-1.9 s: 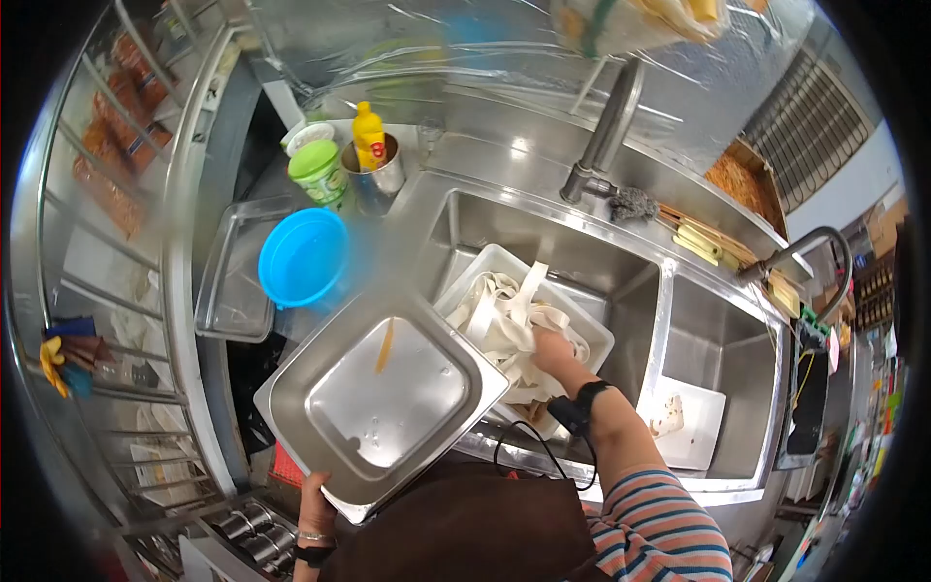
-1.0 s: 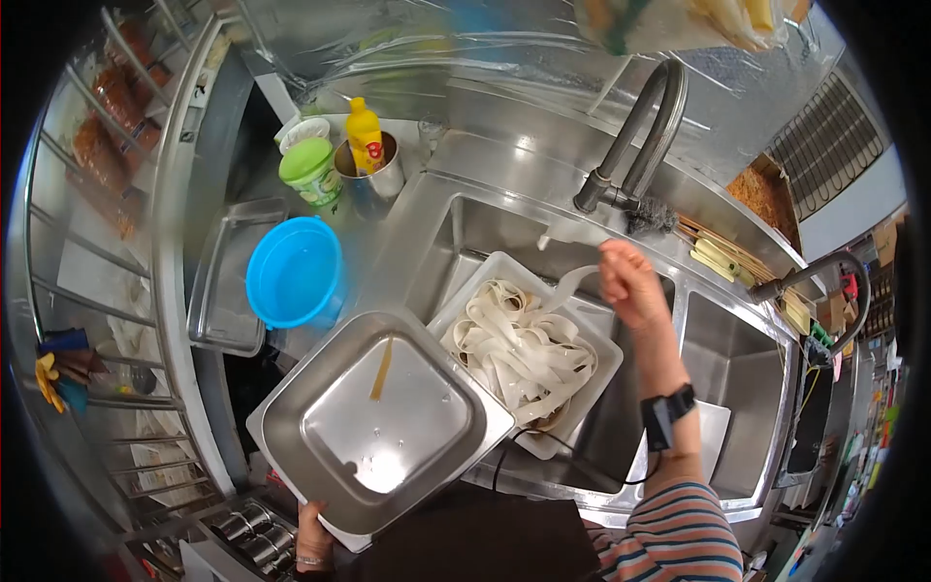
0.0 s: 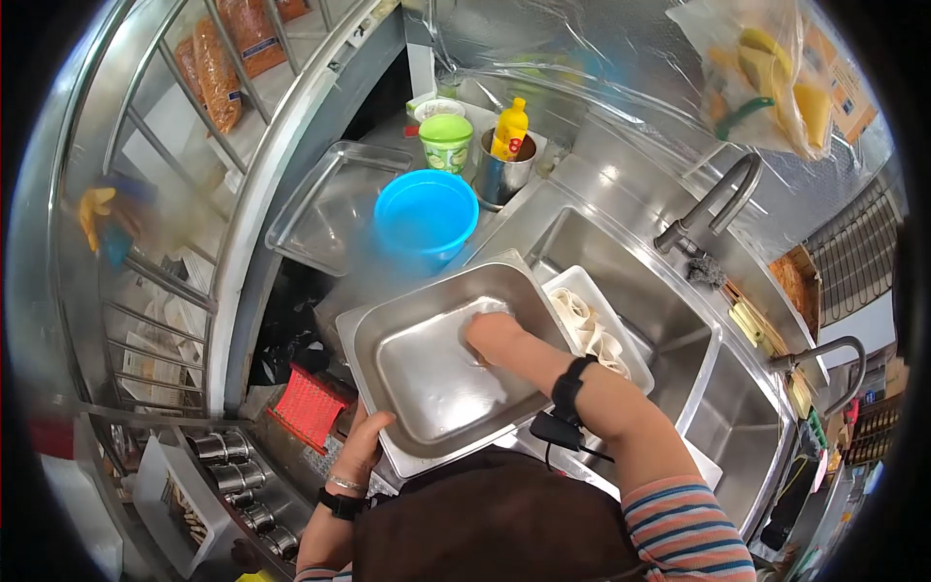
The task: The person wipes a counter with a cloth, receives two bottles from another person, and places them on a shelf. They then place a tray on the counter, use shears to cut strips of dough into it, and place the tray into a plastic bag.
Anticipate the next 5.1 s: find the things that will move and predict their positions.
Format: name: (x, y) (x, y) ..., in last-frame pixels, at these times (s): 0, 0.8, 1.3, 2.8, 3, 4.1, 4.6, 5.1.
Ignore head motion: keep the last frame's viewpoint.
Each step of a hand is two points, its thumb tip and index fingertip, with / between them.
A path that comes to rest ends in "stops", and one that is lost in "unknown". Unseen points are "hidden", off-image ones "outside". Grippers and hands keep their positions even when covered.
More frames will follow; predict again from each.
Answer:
large stainless steel pan: (454, 364) (468, 345) (554, 359) (707, 472) (686, 478) (688, 484) (688, 484) hidden
white plastic tub of dough strips: (594, 332) (594, 332) (594, 332) (594, 332) (594, 332) (615, 364) (728, 474) outside
left hand: (390, 418)/(386, 382) (407, 420)/(410, 385) (473, 399)/(486, 357) (494, 368)/(496, 352) (534, 347)/(537, 331) (528, 285)/(528, 282) (657, 323)/(671, 321) (728, 572)/(732, 557)
right hand: (484, 347)/(481, 342) (600, 372)/(591, 361) (652, 433)/(643, 418) (717, 521)/(721, 521) (701, 518)/(703, 516) (633, 430)/(639, 431) (696, 528)/(699, 522) outside

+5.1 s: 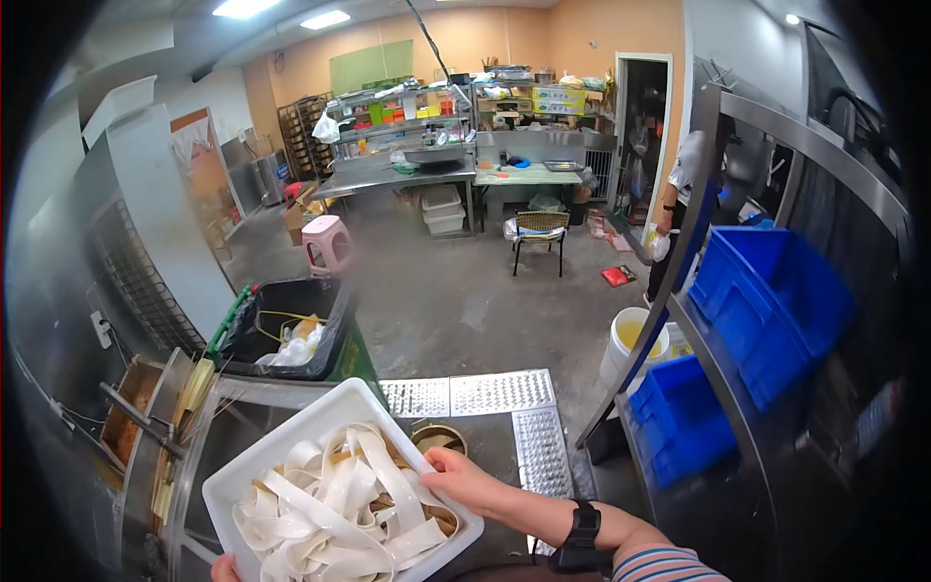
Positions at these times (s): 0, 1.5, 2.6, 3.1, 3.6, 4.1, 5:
white plastic tub of dough strips: (342, 502) (459, 118) (462, 126) (472, 151) (473, 169) (472, 158) (420, 133)
purple cloth: hidden (515, 160) (515, 160) (515, 160) (516, 165) (509, 158) (425, 171)
left hand: (241, 571)/(240, 555) (407, 189)/(405, 191) (438, 176)/(436, 176) (448, 173)/(447, 176) (459, 167)/(455, 172) (456, 175)/(454, 178) (426, 187)/(424, 187)
right hand: (419, 483)/(416, 476) (461, 184)/(460, 185) (486, 164)/(487, 165) (497, 162)/(498, 165) (515, 168)/(518, 166) (508, 156)/(505, 161) (431, 173)/(427, 175)

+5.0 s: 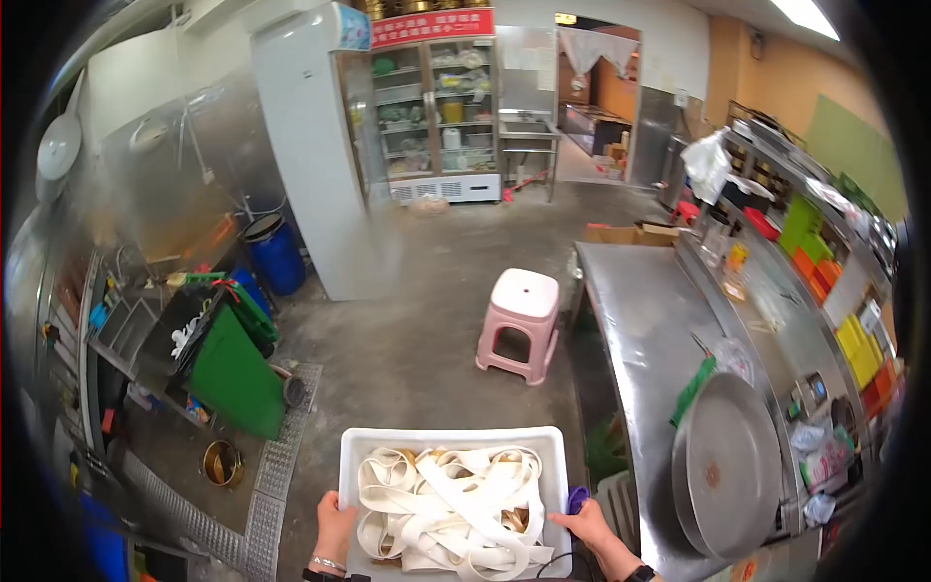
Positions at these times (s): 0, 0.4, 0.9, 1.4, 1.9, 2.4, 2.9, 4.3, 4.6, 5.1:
white plastic tub of dough strips: (454, 503) (401, 364) (406, 244) (464, 197) (531, 152) (579, 167) (620, 162) (720, 190) (741, 202) (775, 230)
purple cloth: (579, 499) (490, 349) (469, 238) (511, 202) (571, 163) (586, 173) (621, 168) (699, 175) (720, 189) (754, 209)
left hand: (356, 510)/(351, 501) (327, 396)/(324, 391) (352, 254)/(350, 253) (424, 189)/(426, 185) (510, 151)/(511, 148) (572, 157)/(576, 157) (617, 149)/(620, 149) (734, 193)/(737, 195) (756, 204)/(759, 206) (793, 238)/(795, 240)
right hand: (555, 522)/(557, 508) (482, 367)/(487, 365) (459, 247)/(466, 249) (500, 205)/(503, 204) (561, 165)/(568, 165) (580, 175)/(589, 179) (615, 170)/(623, 172) (700, 178)/(701, 180) (721, 192)/(722, 194) (755, 213)/(755, 214)

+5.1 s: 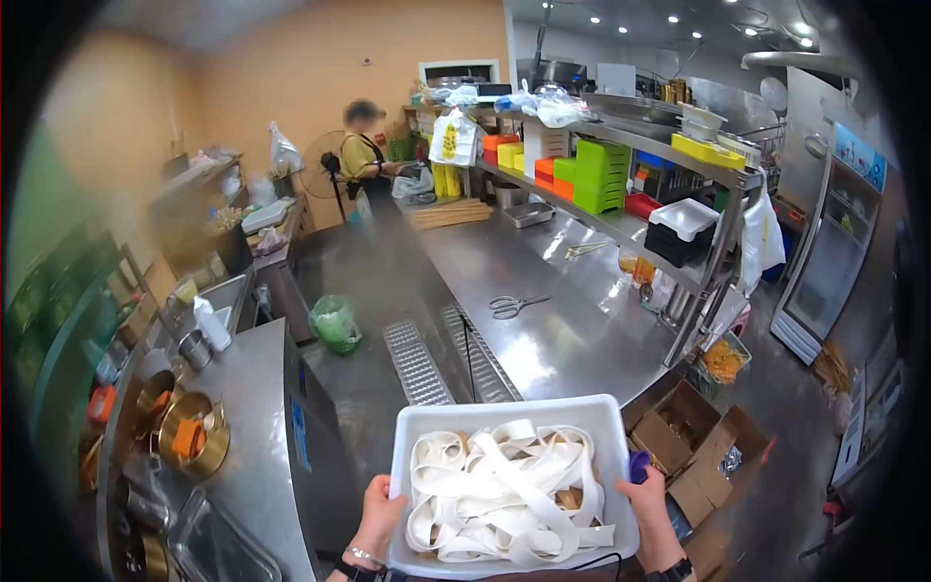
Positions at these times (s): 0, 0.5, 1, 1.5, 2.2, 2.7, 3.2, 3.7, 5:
white plastic tub of dough strips: (512, 487) (562, 362) (571, 331) stops
purple cloth: (639, 466) (639, 426) (548, 317) (473, 236) (458, 238) (457, 212) (458, 216) (491, 266) (426, 276)
left hand: (406, 497)/(401, 483) (500, 324)/(508, 310) (468, 280)/(476, 276) (440, 239)/(448, 235) (445, 216)/(454, 215) stops
right hand: (617, 485)/(623, 467) (620, 421)/(636, 419) (584, 398)/(584, 400) (491, 214)/(490, 216) (444, 246)/(449, 237) (447, 215)/(454, 209) (448, 214)/(457, 209) (487, 267)/(498, 266) (432, 272)/(436, 278)

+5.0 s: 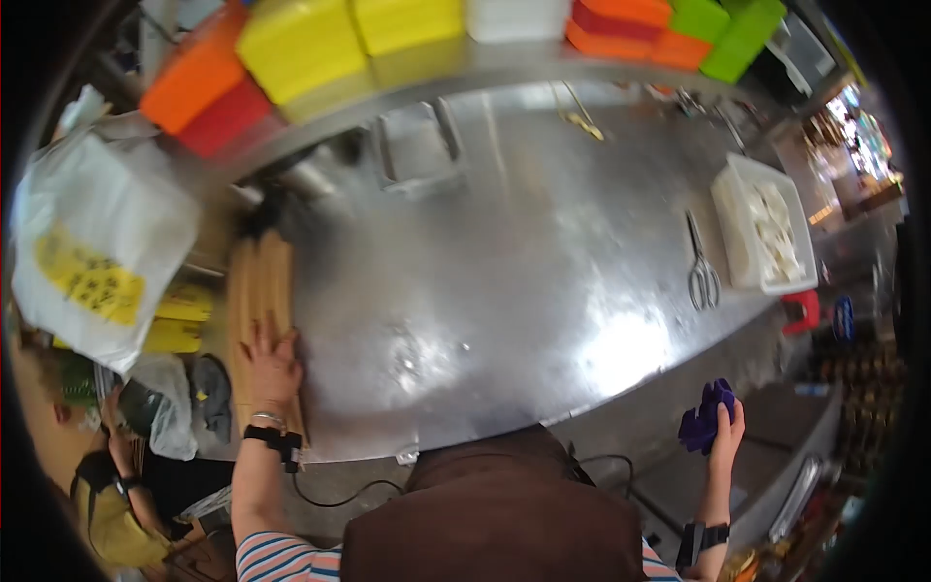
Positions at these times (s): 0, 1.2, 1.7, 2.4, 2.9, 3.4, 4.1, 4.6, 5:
purple cloth: (707, 416) (516, 255) (390, 291) (486, 183) (669, 433) (706, 484) (755, 374) (668, 332) (607, 212)
grey-handled kitchen shears: (700, 266) (700, 266) (700, 266) (700, 266) (700, 266) (700, 266) (702, 255) (656, 261) (484, 207)
left hand: (293, 368)/(292, 333) (418, 159)/(416, 151) (347, 319)/(336, 295) (352, 320)/(339, 298) (352, 320)/(339, 300) (352, 321)/(339, 301) (712, 294)/(713, 292) (681, 275)/(687, 265) (494, 214)/(486, 198)
right hand: (723, 403)/(721, 395) (514, 298)/(508, 267) (389, 333)/(361, 297) (464, 192)/(478, 162) (674, 424)/(678, 428) (738, 484)/(729, 478) (774, 378)/(757, 366) (675, 373)/(662, 348) (595, 236)/(591, 208)

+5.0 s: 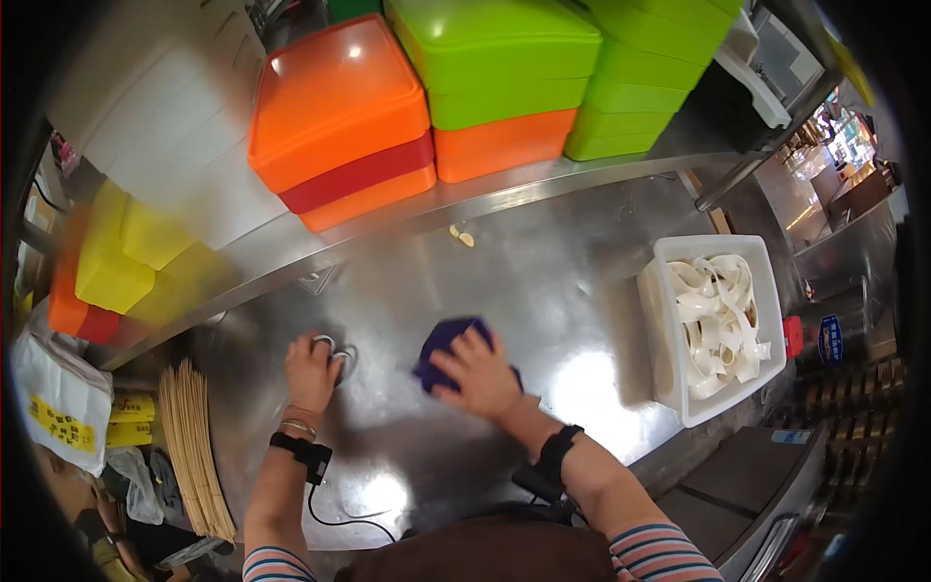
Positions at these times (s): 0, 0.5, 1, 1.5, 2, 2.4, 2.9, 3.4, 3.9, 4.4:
purple cloth: (458, 356) (607, 361) (619, 404) (429, 474) (331, 499) (329, 500) (346, 486) (653, 444) (619, 333) hidden
grey-handled kitchen shears: (329, 355) (299, 369) stops
skewers with pale food scraps: (461, 234) (468, 246) (374, 400) (294, 537) hidden hidden hidden hidden hidden hidden
left hand: (338, 363)/(327, 348) (457, 261)/(442, 240) (454, 324)/(456, 316) (271, 522)/(285, 522) outside outside outside (319, 538)/(318, 529) (370, 427)/(365, 408) (370, 418)/(367, 399)
right hand: (439, 389)/(437, 355) (587, 379)/(609, 353) (604, 422)/(627, 397) (439, 499)/(421, 478) (352, 514)/(325, 497) (349, 516)/(324, 498) (365, 501)/(340, 481) (650, 443)/(668, 430) (631, 307)/(630, 285) (618, 195)/(635, 197)

